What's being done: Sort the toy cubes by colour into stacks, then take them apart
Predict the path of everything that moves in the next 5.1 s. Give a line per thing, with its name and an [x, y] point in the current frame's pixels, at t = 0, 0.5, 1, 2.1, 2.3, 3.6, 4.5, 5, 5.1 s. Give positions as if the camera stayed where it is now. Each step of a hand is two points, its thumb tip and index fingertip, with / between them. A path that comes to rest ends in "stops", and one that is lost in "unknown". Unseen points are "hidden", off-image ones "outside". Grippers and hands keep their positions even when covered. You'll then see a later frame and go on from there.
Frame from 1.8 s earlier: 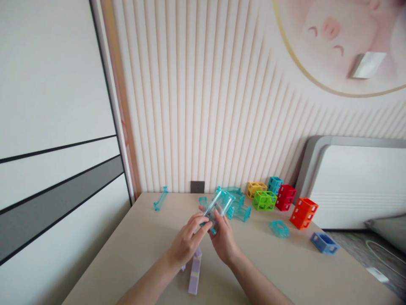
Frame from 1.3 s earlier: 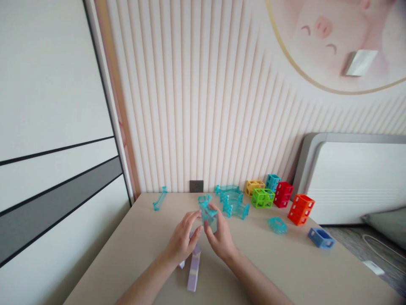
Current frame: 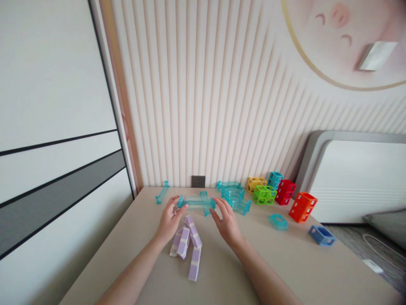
translucent teal track pieces: [196, 202] [199, 205] [202, 208] [202, 211] [196, 202] [196, 206] [198, 213] stops
translucent teal track piece: [205, 202] [205, 202] [205, 202] [205, 202] [205, 202] [215, 191] [199, 201] stops
left hand: [187, 203]/[187, 199] [190, 208]/[190, 204] [191, 213]/[190, 200] [192, 215]/[191, 200] [186, 205]/[183, 195] [182, 201]/[182, 200] stops
right hand: [212, 210]/[211, 197] [217, 207]/[213, 197] [221, 203]/[218, 196] [218, 203]/[215, 198] [219, 203]/[216, 196] [225, 199]/[224, 197] [217, 206]/[215, 202] [217, 206]/[216, 198] [217, 206]/[217, 198]

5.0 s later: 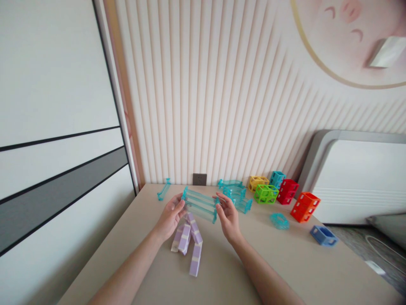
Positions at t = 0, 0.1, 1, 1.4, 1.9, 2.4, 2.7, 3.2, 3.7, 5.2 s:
translucent teal track pieces: [199, 210] [199, 210] [199, 209] [199, 206] [198, 205] [197, 201] stops
left hand: [184, 201]/[186, 195] [184, 201]/[186, 195] [185, 201]/[186, 195] [184, 200]/[185, 194] [184, 201]/[184, 195] [183, 200]/[181, 193] [183, 199]/[182, 194] [182, 199]/[182, 194] [181, 199]/[181, 190] [180, 199]/[177, 187]

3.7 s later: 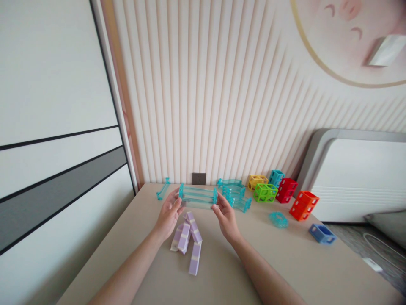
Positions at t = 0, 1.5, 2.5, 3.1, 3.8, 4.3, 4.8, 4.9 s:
translucent teal track pieces: [198, 199] [198, 199] [198, 202] [201, 202] [248, 225] [246, 224] stops
translucent teal track piece: [199, 191] [199, 191] [198, 195] [201, 195] [247, 218] stops
left hand: [181, 197]/[180, 189] [179, 198]/[177, 186] [181, 198]/[183, 193] [185, 200]/[186, 195] [235, 224]/[231, 212] [232, 229]/[233, 213] [233, 226]/[232, 210] [233, 225]/[232, 213]
right hand: [213, 205]/[215, 192] [212, 205]/[216, 191] [213, 205]/[211, 193] [216, 206]/[215, 196] [267, 232]/[257, 217] [263, 231]/[257, 219] stops

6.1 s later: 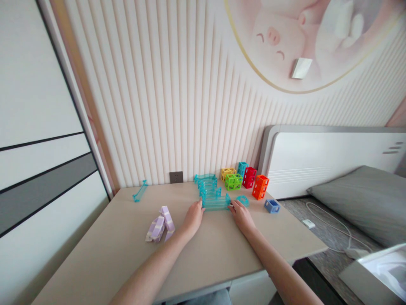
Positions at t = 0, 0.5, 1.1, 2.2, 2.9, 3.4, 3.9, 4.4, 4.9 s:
translucent teal track piece: [140, 191] [140, 191] [141, 186] [164, 175] [214, 187] [216, 193] [217, 196] stops
left hand: [203, 209]/[205, 204] [203, 209]/[205, 203] [146, 187]/[146, 182] [157, 181]/[159, 178] [210, 201]/[209, 184] [208, 200]/[205, 189] stops
right hand: [229, 206]/[228, 206] [229, 207]/[229, 210] [229, 207]/[229, 210] [238, 203]/[233, 200] [231, 187]/[227, 185] [227, 189]/[225, 186] [226, 192]/[227, 186] stops

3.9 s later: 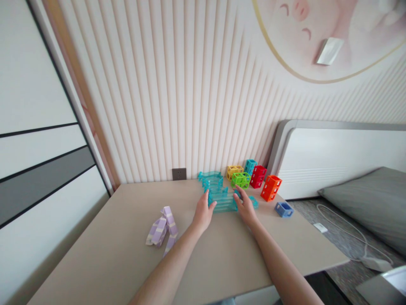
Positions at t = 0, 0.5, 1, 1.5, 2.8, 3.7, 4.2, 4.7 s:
left hand: [214, 202]/[210, 189] [213, 202]/[211, 190] [214, 203]/[210, 191] [213, 203]/[210, 192] [210, 212]/[209, 197] stops
right hand: [234, 194]/[234, 186] [234, 197]/[234, 188] [234, 196]/[234, 187] [233, 198]/[236, 187] [230, 208]/[233, 204] [231, 206]/[233, 205] [231, 207]/[232, 204] [234, 210]/[233, 206]

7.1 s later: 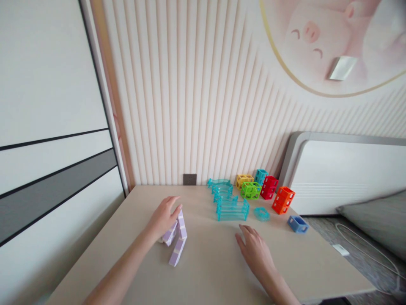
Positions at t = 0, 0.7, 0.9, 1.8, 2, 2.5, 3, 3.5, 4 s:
purple and white snake puzzle: [176, 234] [186, 231] [194, 213] [184, 219] [184, 218] [190, 211] [192, 207] [199, 203] [202, 200]
left hand: [181, 204]/[183, 197] [176, 201]/[178, 195] [175, 201]/[181, 200] [180, 206]/[185, 204] [178, 206]/[184, 203] [179, 208]/[181, 203] [179, 208]/[180, 202] [183, 213]/[183, 202] [181, 214]/[186, 203]
right hand: [236, 232]/[234, 225] [186, 224]/[186, 225] [191, 218]/[191, 214] [189, 224]/[184, 222] [189, 224]/[185, 222] [194, 224]/[191, 220] [198, 220]/[196, 216] [203, 210]/[202, 209] [210, 202]/[205, 202]

